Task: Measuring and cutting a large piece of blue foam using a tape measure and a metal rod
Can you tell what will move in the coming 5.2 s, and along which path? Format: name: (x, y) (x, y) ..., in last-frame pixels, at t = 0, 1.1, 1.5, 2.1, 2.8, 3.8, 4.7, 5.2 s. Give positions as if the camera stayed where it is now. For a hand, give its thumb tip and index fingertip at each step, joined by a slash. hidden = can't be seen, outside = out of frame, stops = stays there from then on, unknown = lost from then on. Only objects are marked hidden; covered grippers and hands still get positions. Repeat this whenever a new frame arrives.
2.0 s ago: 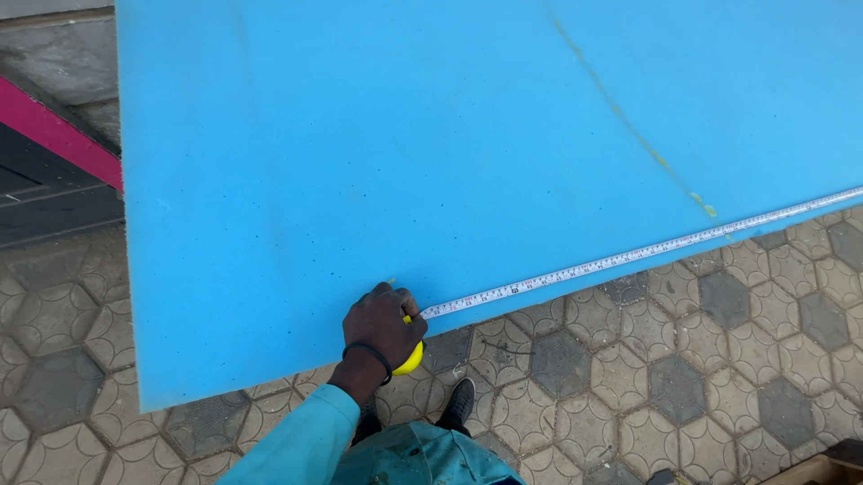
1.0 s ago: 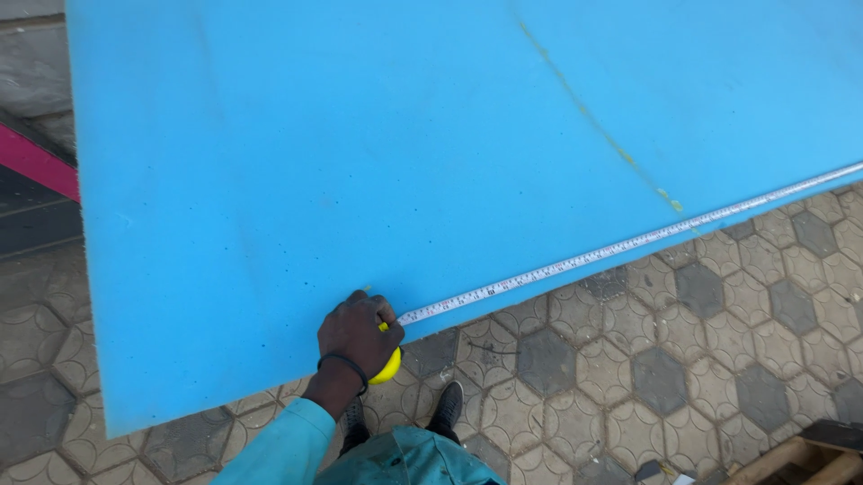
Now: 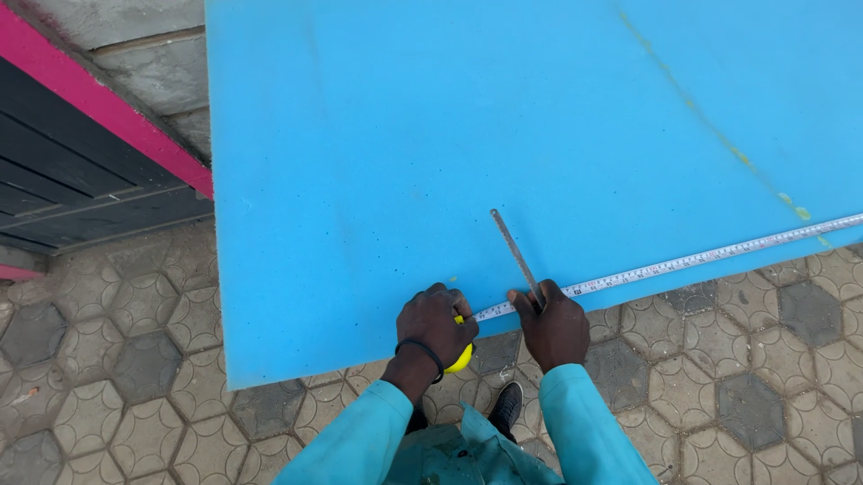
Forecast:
yellow tape measure: (458, 349) (237, 374) (240, 373) (240, 372) (241, 366) (240, 364) (220, 381) (224, 371)
thin metal blade: (519, 261) (471, 279) (471, 276) (472, 270) (370, 296) (373, 292) (372, 297) (383, 299)
left hand: (471, 318)/(466, 321) (258, 358)/(258, 357) (258, 359)/(258, 355) (257, 357)/(257, 357) (257, 361)/(255, 359) (253, 359)/(252, 356) (235, 365)/(239, 362) (239, 359)/(240, 357)
right hand: (520, 295)/(532, 312) (476, 314)/(488, 298) (477, 310)/(483, 299) (476, 309)/(483, 296) (374, 328)/(382, 322) (376, 326)/(383, 322) (380, 326)/(383, 323) (378, 335)/(397, 319)

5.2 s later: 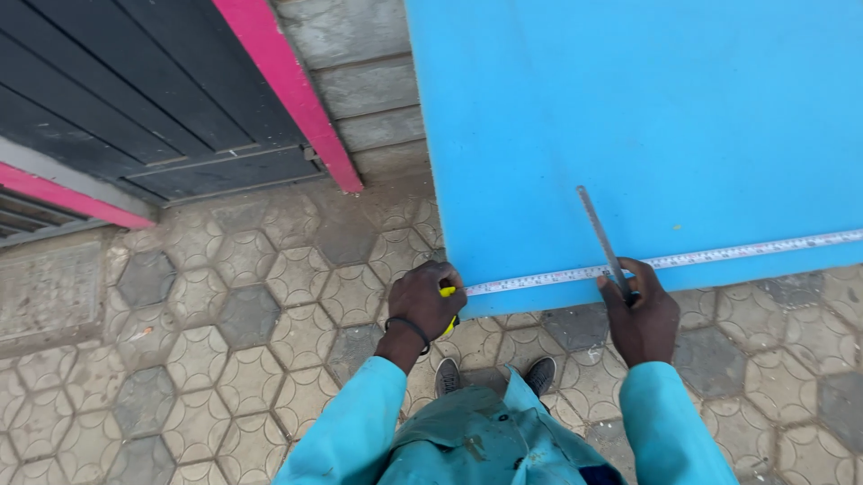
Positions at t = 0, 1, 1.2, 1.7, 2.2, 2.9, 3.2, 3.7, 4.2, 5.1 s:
yellow tape measure: (446, 304) (408, 312) (411, 317) (549, 295) (686, 264) (852, 187) outside outside outside outside
thin metal blade: (605, 247) (597, 246) (631, 237) outside outside outside outside outside outside outside
left hand: (463, 294)/(458, 293) (426, 298)/(428, 297) (431, 304)/(432, 300) (578, 277)/(574, 278) (722, 243)/(711, 248) outside outside outside outside outside
right hand: (603, 280)/(616, 267) (602, 278)/(610, 275) (621, 269)/(637, 271) (859, 236)/(854, 237) outside outside outside outside outside outside

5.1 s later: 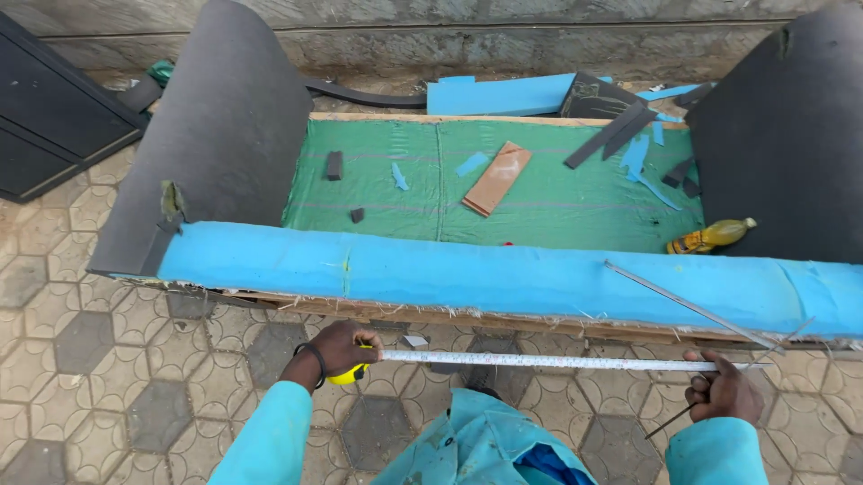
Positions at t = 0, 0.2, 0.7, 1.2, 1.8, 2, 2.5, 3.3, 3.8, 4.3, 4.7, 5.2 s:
yellow tape measure: (349, 366) (354, 330) (305, 284) (287, 247) (360, 281) (398, 285) (307, 265) (293, 257) (311, 262) (326, 266) (330, 267) (336, 266)
thin metal blade: (721, 384) (683, 373) (694, 361) (708, 345) (593, 333) (572, 293) (621, 286) (606, 294) (607, 324) (525, 348) (429, 279) (374, 258)
left hand: (381, 355)/(380, 360) (387, 318)/(387, 324) (332, 277)/(337, 278) (321, 245)/(314, 252) (393, 279)/(387, 283) (426, 276)/(423, 280) (337, 258)/(331, 267) (321, 247)/(317, 258) (334, 259)/(334, 261) (335, 264)/(339, 269) stops
right hand: (710, 357)/(706, 357) (714, 331)/(709, 318) unknown

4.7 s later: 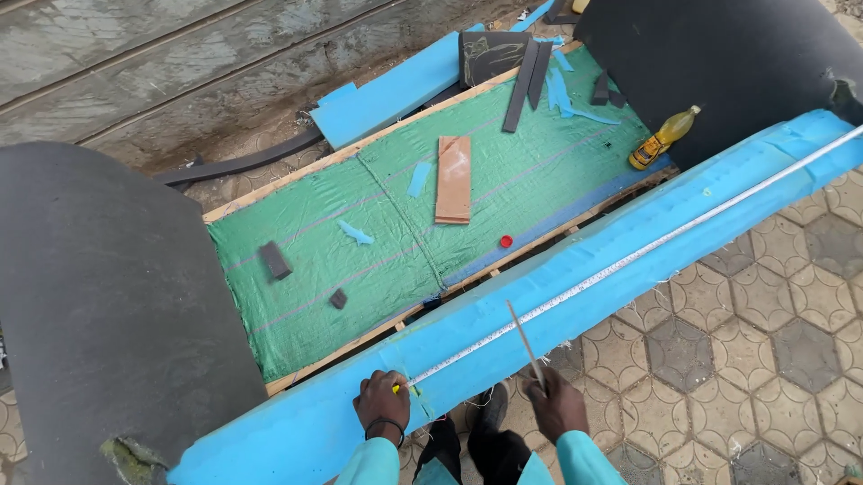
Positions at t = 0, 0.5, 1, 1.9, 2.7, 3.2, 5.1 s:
yellow tape measure: (395, 393) (397, 387) (402, 384) outside outside stops
thin metal blade: (527, 348) (444, 357) (434, 367) (462, 352) (465, 458) outside outside
left hand: (401, 386)/(408, 387) (403, 383)/(407, 384) (406, 381)/(409, 381) outside outside outside outside
right hand: (529, 382)/(530, 380) (458, 393)/(462, 360) (456, 409)/(448, 361) (471, 391)/(470, 346) outside/(484, 474) outside outside

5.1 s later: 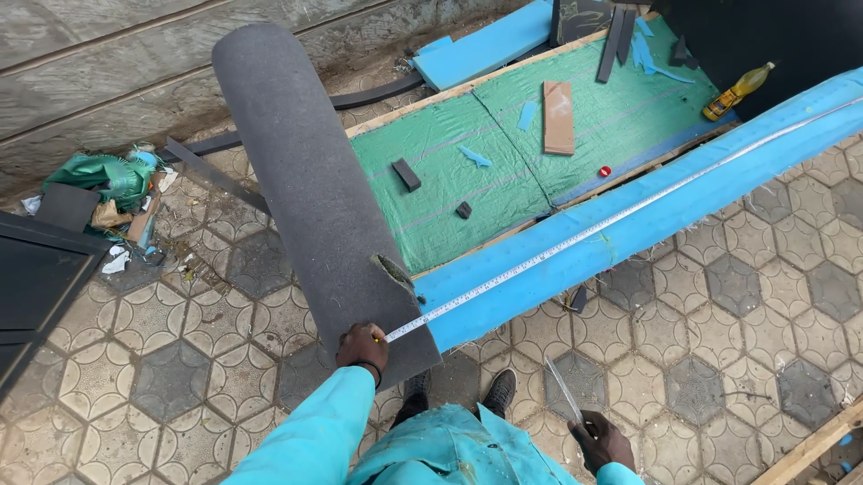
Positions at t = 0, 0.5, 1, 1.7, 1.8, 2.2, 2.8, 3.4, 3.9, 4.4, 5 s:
yellow tape measure: (372, 344) (367, 364) (378, 358) (387, 344) stops

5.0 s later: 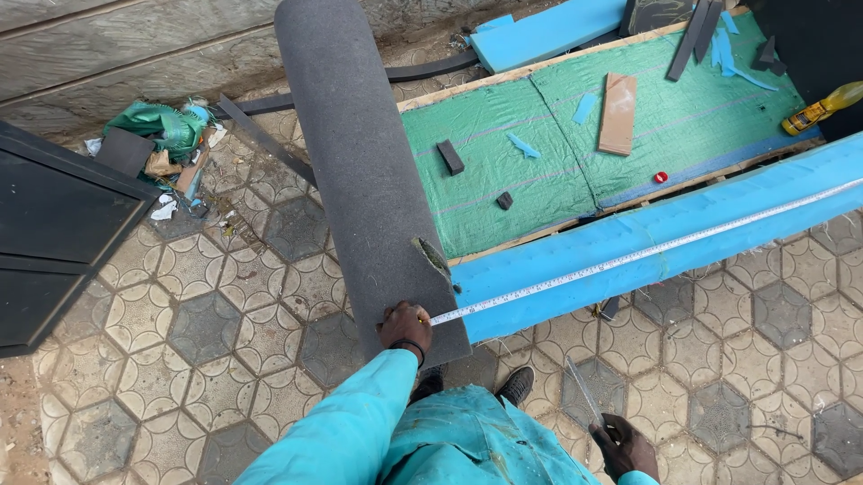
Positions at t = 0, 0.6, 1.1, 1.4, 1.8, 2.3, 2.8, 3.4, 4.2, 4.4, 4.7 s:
yellow tape measure: (417, 322) (420, 325) (389, 336) (389, 333) (398, 332) (465, 367) (555, 391) (722, 409) outside outside outside
thin metal blade: (587, 395) (443, 288) (445, 284) (456, 285) (493, 281) (504, 318) (604, 374) outside outside outside outside
left hand: (423, 321)/(430, 327) (427, 324)/(427, 328) (399, 333)/(397, 331) (399, 331)/(397, 332) (410, 330)/(411, 332) (496, 354)/(493, 357) (587, 396)/(586, 400) (747, 438)/(739, 437) outside outside outside
right hand: (591, 423)/(598, 419) (462, 314)/(463, 306) (470, 310)/(466, 310) (478, 311)/(475, 311) (513, 304)/(514, 303) (534, 343)/(532, 338) (624, 417)/(624, 412) outside outside outside outside

